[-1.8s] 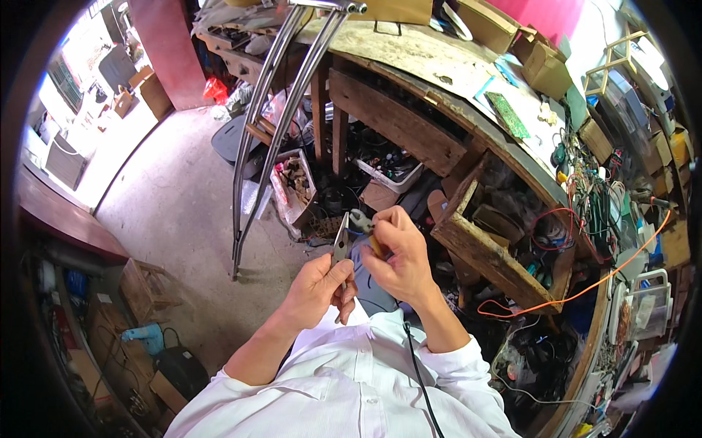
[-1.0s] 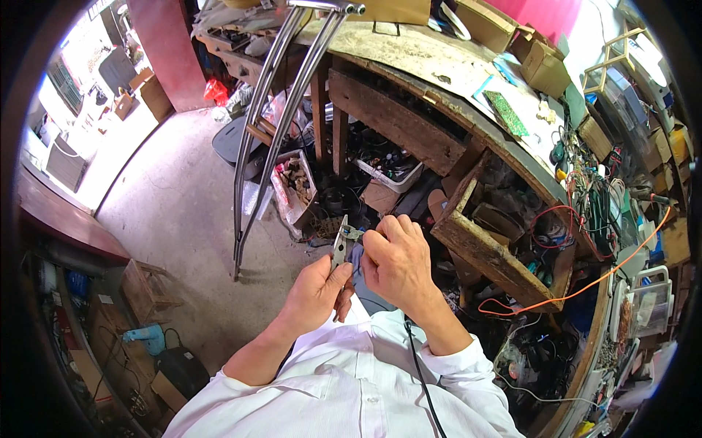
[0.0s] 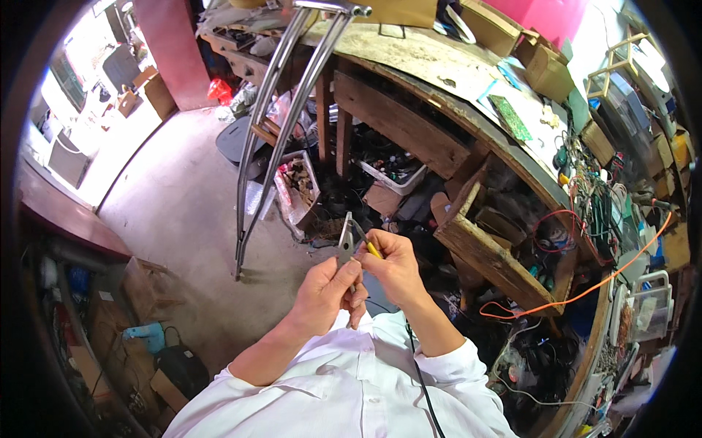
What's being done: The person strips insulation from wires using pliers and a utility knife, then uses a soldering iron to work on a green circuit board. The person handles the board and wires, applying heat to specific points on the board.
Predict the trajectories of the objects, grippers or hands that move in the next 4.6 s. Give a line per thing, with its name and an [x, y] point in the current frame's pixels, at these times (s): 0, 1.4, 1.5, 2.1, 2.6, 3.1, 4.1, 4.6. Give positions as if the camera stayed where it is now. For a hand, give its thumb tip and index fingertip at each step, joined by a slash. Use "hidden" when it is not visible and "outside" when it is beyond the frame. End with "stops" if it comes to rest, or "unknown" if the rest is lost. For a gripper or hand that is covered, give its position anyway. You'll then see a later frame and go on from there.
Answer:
silver needle-nose pliers: [344, 251] [325, 237] [327, 238] [331, 241] [330, 238] [333, 238] [352, 261] [350, 264]
yellow-handled wire cutters: [369, 244] [389, 236] [384, 239] [379, 246] [380, 244] [384, 242] [393, 236] [395, 235]
thin blue insulated wire: [356, 244] [354, 242] [356, 246] [358, 247] [353, 242] [355, 239] [369, 238] [374, 231]
left hand: [352, 263]/[358, 280] [349, 251]/[347, 255] [349, 253]/[348, 257] [355, 256]/[354, 261] [353, 252]/[352, 257] [357, 252]/[361, 251] [360, 273]/[365, 269] [358, 271]/[362, 267]
right hand: [354, 253]/[374, 261] [366, 249]/[369, 238] [361, 252]/[367, 240] [364, 257]/[384, 262] [357, 263]/[383, 258] [363, 262]/[376, 254] [378, 251]/[391, 249] [390, 247]/[402, 241]

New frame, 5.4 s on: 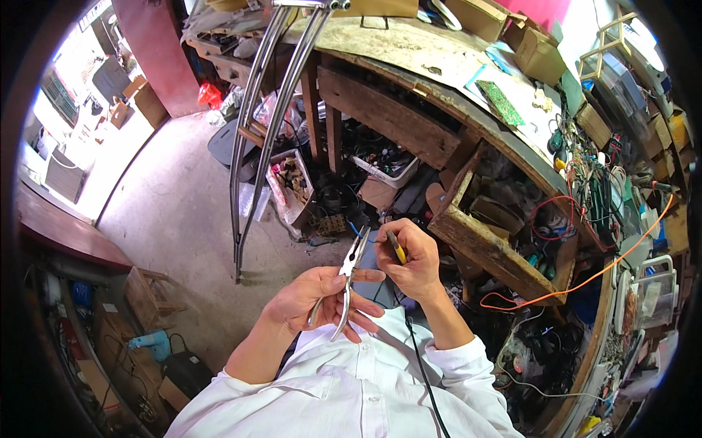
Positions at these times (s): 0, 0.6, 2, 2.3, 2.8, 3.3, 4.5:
silver needle-nose pliers: [348, 269] [345, 255] [341, 263] [337, 262] [342, 267] [343, 264] [341, 259]
yellow-handled wire cutters: [395, 243] [381, 243] [371, 251] [368, 247] [375, 251] [374, 247] [371, 243]
thin blue insulated wire: [360, 234] [359, 238] [358, 241] [350, 238] [355, 240] [355, 238] [353, 250]
left hand: [339, 271]/[375, 277] [347, 265]/[361, 275] [346, 274]/[346, 295] [344, 273]/[346, 292] [349, 278]/[348, 299] [349, 273]/[350, 293] [347, 270]/[351, 287]
right hand: [378, 254]/[394, 250] [383, 252]/[397, 249] [365, 277]/[389, 259] [375, 255]/[379, 248] [375, 257]/[390, 251] [375, 250]/[385, 245] [361, 249]/[371, 249]

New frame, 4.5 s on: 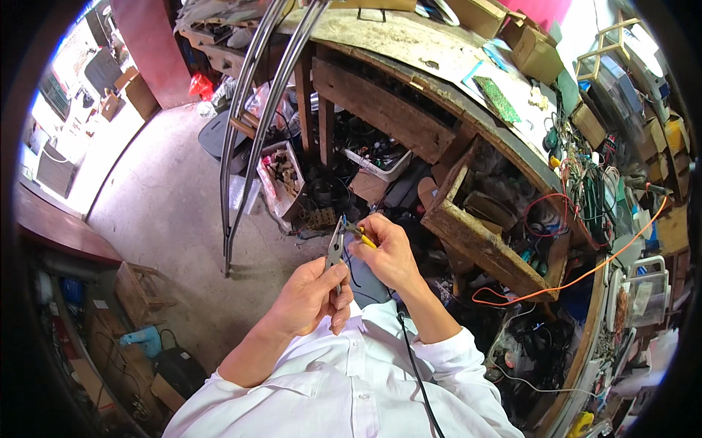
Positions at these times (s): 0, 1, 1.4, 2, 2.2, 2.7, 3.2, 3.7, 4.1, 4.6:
silver needle-nose pliers: [335, 253] [344, 262] [345, 266] [340, 268] [338, 271] [338, 268] [341, 265] [326, 249] [336, 255] [340, 263]
yellow-handled wire cutters: [364, 238] [387, 224] [381, 244] [368, 241] [364, 245] [366, 241] [377, 236] [378, 240] [372, 242] [374, 249]
thin blue insulated wire: [347, 244] [358, 230] [358, 241] [354, 245] [353, 247] [353, 245] [355, 242] [342, 227] [350, 234] [356, 240]
left hand: [341, 264]/[344, 282] [351, 277]/[344, 289] [349, 279]/[345, 295] [347, 275]/[353, 277] [345, 274]/[353, 273] [344, 274]/[350, 288] [340, 272]/[350, 290] [328, 258]/[335, 279] [339, 267]/[340, 287] [344, 273]/[345, 297]
right hand: [354, 243]/[364, 243] [360, 240]/[386, 235] [367, 250]/[394, 242] [367, 246]/[370, 231] [366, 248]/[368, 234] [360, 245]/[367, 234] [363, 241]/[370, 231] [376, 248]/[390, 241] [374, 248]/[382, 240] [373, 255]/[388, 251]

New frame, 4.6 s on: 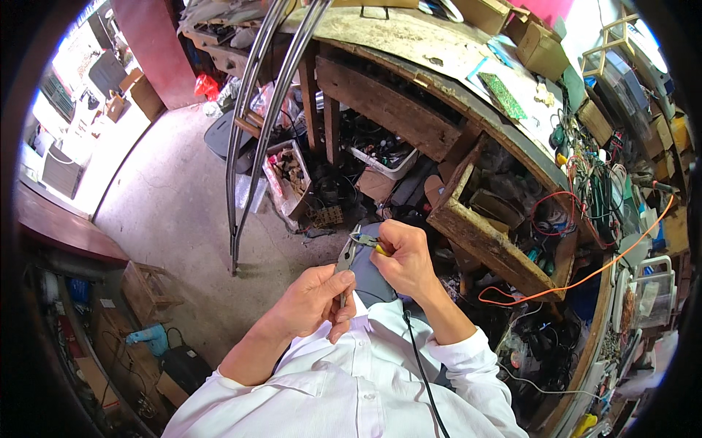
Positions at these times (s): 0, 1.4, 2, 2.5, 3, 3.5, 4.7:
silver needle-nose pliers: [344, 262] [334, 261] [316, 224] [303, 223] [308, 224] [307, 226] [297, 219]
yellow-handled wire cutters: [378, 247] [400, 211] [386, 230] [359, 232] [370, 236] [367, 237] [360, 240]
thin blue insulated wire: [361, 239] [373, 219] [350, 237] [339, 234] [338, 239] [337, 244] [332, 234]
left hand: [348, 272]/[349, 296] [343, 272]/[351, 278] [333, 234]/[339, 243] [322, 239]/[327, 241] [325, 239]/[327, 243] [326, 238]/[327, 246] [318, 230]/[317, 238]
right hand: [378, 253]/[393, 249] [373, 221]/[398, 220] [360, 239]/[381, 239] [350, 247]/[359, 239] [350, 248]/[366, 239] [345, 247]/[365, 245] [345, 242]/[355, 237]

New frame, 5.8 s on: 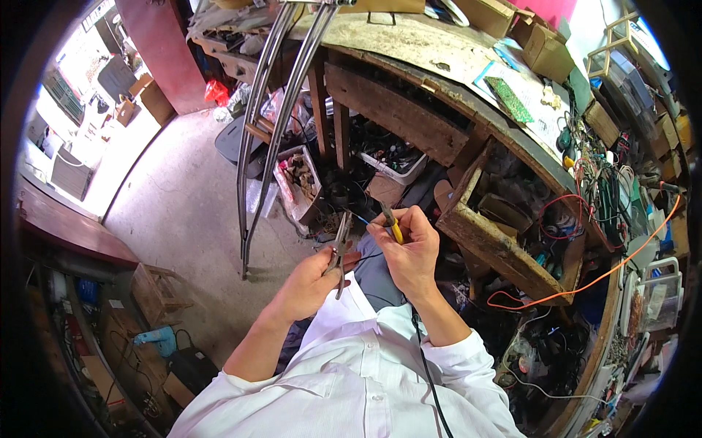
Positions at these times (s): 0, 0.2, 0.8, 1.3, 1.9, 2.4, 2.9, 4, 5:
silver needle-nose pliers: [338, 251] [339, 253] [341, 253] [344, 254] [342, 253] [338, 247] [344, 246] [354, 244] [350, 243]
yellow-handled wire cutters: [395, 228] [388, 231] [380, 236] [383, 235] [379, 235] [370, 239] [373, 239] [378, 238] [382, 232]
thin blue insulated wire: [365, 222] [361, 228] [358, 232] [360, 234] [359, 232] [353, 231] [358, 230] [367, 225] [367, 213]
left hand: [342, 269]/[353, 251] [342, 272]/[354, 258] [343, 268]/[352, 270] [345, 269]/[356, 270] [343, 265]/[354, 265] [340, 264]/[350, 267] [346, 264]/[357, 268] [360, 259]/[363, 262] [357, 260]/[369, 253]
right hand: [374, 226]/[386, 225] [370, 233]/[382, 229] [367, 237]/[378, 230] [369, 237]/[377, 231] [369, 239]/[379, 233] [377, 247]/[381, 242] [372, 247]/[388, 250] [361, 250]/[382, 253] [362, 238]/[388, 251]

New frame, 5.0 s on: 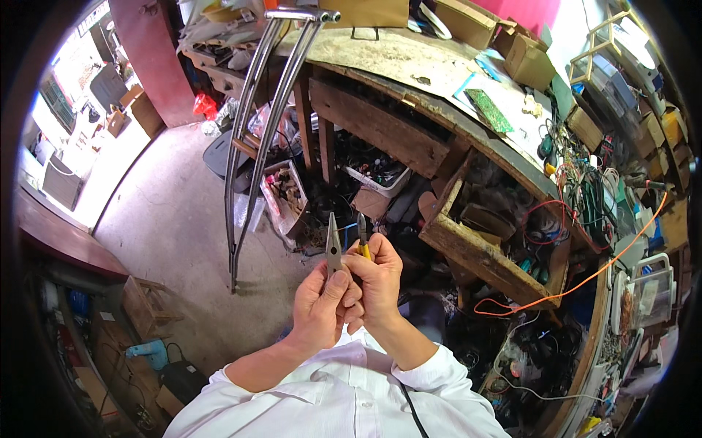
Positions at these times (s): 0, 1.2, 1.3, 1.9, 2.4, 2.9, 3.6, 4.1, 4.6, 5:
silver needle-nose pliers: [333, 255] [318, 261] [320, 263] [347, 302] [354, 322] [354, 321] [357, 324] [359, 328] [357, 330] [299, 294]
yellow-handled wire cutters: [364, 244] [363, 256] [362, 254] [389, 276] [409, 292] [436, 279] [478, 254] [505, 235] [528, 217] [602, 159]
thin blue insulated wire: [349, 227] [342, 234] [344, 236] [363, 276] [376, 299] [389, 294] [428, 278] [444, 270] [463, 258] hidden
left hand: [339, 272]/[352, 264] [325, 274]/[325, 283] [327, 275]/[327, 285] [348, 316]/[348, 335] [359, 338]/[356, 350] [358, 338]/[355, 352] [362, 339]/[356, 354] [362, 345]/[359, 356] [362, 350]/[356, 358] [312, 308]/[297, 328]
right hand: [345, 251]/[370, 263] [362, 268]/[347, 242] [360, 266]/[347, 241] [386, 280]/[399, 267] [412, 292]/[422, 282] [438, 275]/[445, 267] [482, 239]/[496, 241] [511, 216]/[524, 222] [534, 196]/[544, 201] [595, 162]/[605, 155]

